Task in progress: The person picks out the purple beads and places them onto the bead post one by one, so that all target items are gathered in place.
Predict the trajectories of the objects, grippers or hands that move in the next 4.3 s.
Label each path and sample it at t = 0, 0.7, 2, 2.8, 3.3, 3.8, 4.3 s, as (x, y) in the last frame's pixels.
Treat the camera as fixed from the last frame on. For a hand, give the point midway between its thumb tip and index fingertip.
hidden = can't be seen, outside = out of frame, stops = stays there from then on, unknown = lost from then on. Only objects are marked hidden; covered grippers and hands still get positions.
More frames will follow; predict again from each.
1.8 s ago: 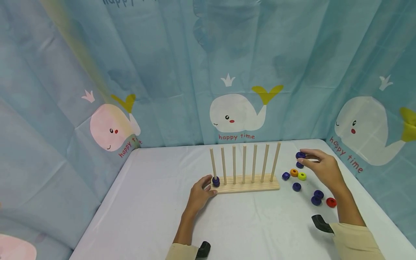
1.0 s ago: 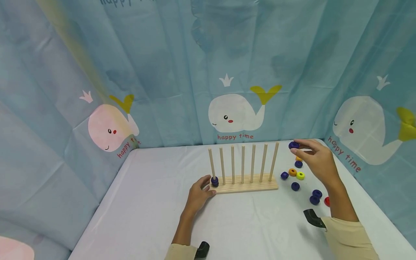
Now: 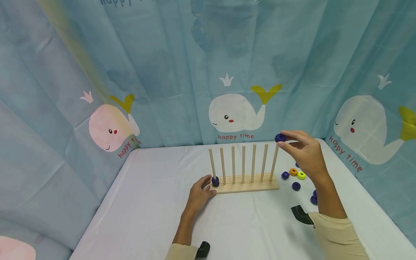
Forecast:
purple bead: (280, 138) (264, 138) (234, 144) (221, 146) (214, 147) stops
right hand: (278, 139) (263, 139) (230, 145) (217, 148) (210, 149) (207, 150) (207, 149)

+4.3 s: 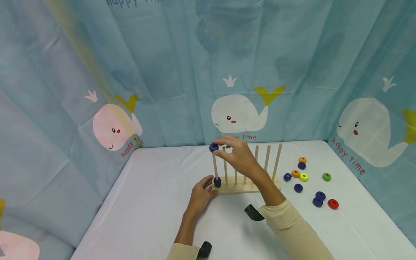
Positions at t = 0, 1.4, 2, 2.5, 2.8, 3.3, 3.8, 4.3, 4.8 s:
purple bead: (214, 147) (217, 177) stops
right hand: (210, 149) (215, 147) (234, 147) (249, 151) (260, 154) (277, 162) (296, 171) (313, 178) (319, 185)

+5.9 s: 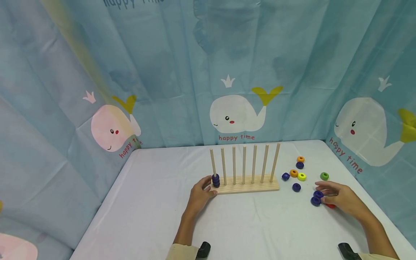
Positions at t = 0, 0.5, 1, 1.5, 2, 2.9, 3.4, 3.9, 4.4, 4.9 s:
purple bead: (318, 194) (318, 192) (317, 185) (310, 176) (302, 168) (289, 153) (283, 149) (274, 147) (262, 145) (245, 143)
right hand: (317, 193) (316, 191) (314, 186) (306, 177) (300, 168) (286, 154) (281, 151) (273, 148) (260, 147) (242, 145)

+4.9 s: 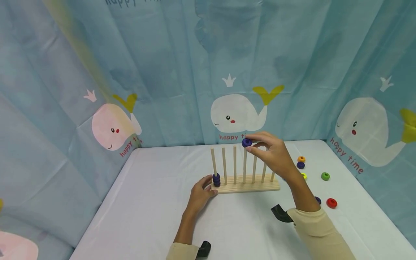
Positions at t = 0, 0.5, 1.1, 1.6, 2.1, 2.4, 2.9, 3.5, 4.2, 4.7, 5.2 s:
purple bead: (246, 143) (235, 145) (224, 146) (217, 147) (214, 148) (213, 148) (213, 146) (216, 174) stops
right hand: (243, 144) (232, 147) (219, 148) (213, 148) (210, 149) (209, 149) (208, 147) (211, 147) (225, 146) (242, 147) (261, 151)

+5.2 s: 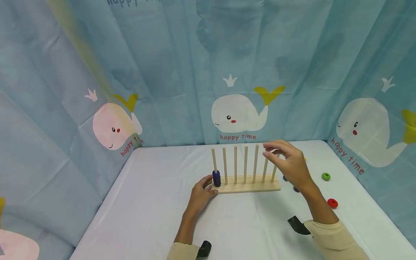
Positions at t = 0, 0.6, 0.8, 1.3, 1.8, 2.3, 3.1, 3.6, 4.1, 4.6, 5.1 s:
purple bead: (317, 201) (317, 201) (317, 201) (317, 201) (317, 201) (317, 201) (316, 201) (315, 196) (313, 189) (308, 184) (301, 176)
right hand: (262, 151) (284, 161) (289, 165) (299, 177) (308, 188) (314, 194) (312, 201) (312, 197) (310, 192) (304, 185) (298, 177)

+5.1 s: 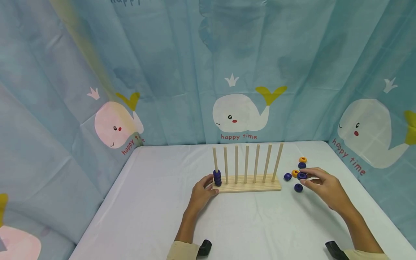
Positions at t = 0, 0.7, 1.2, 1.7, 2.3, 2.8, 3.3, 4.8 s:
purple bead: (302, 176) (296, 166) (291, 160) (283, 156) (274, 152) (265, 151) (259, 148) (239, 140)
right hand: (299, 177) (293, 168) (288, 162) (280, 158) (271, 154) (263, 152) (256, 149) (235, 142)

